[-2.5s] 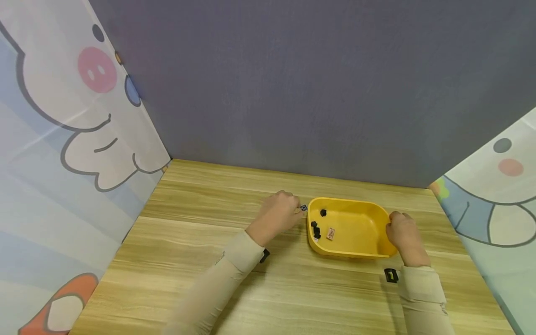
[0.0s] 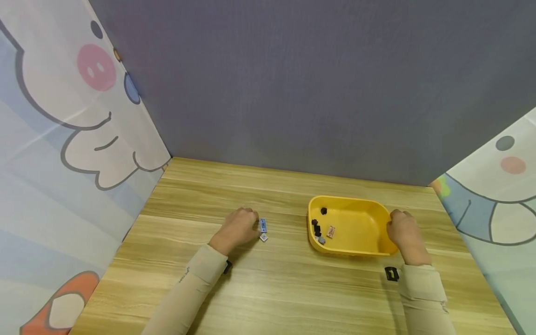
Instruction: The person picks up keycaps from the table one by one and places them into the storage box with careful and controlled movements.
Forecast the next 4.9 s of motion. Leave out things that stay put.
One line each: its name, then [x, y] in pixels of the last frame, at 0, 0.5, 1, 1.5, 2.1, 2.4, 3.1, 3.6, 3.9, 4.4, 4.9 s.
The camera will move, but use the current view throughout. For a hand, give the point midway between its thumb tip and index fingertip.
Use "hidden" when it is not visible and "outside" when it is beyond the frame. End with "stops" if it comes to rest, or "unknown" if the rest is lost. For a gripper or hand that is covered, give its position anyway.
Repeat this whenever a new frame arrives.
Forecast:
blue rectangular keycap: [263, 225] [263, 225] [264, 224] [285, 215] [335, 221] [334, 227] [330, 241] stops
left hand: [256, 234] [258, 234] [259, 233] [282, 220] [333, 231] [339, 235] [306, 224] [272, 234] [264, 238] stops

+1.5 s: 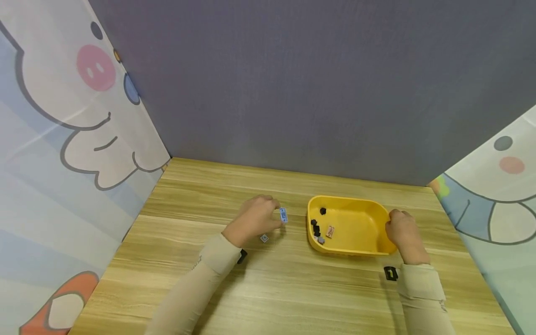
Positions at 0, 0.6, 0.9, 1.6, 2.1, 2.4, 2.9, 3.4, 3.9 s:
blue rectangular keycap: [284, 215] [334, 221] [333, 227] [329, 241] stops
white square keycap: [264, 238] [264, 238] [264, 238] [264, 238] [264, 238] [264, 238] [264, 238] [267, 234] [282, 224]
left hand: [281, 220] [332, 231] [338, 235] [305, 224] [271, 234] [263, 238] [262, 243] [264, 240] [280, 228]

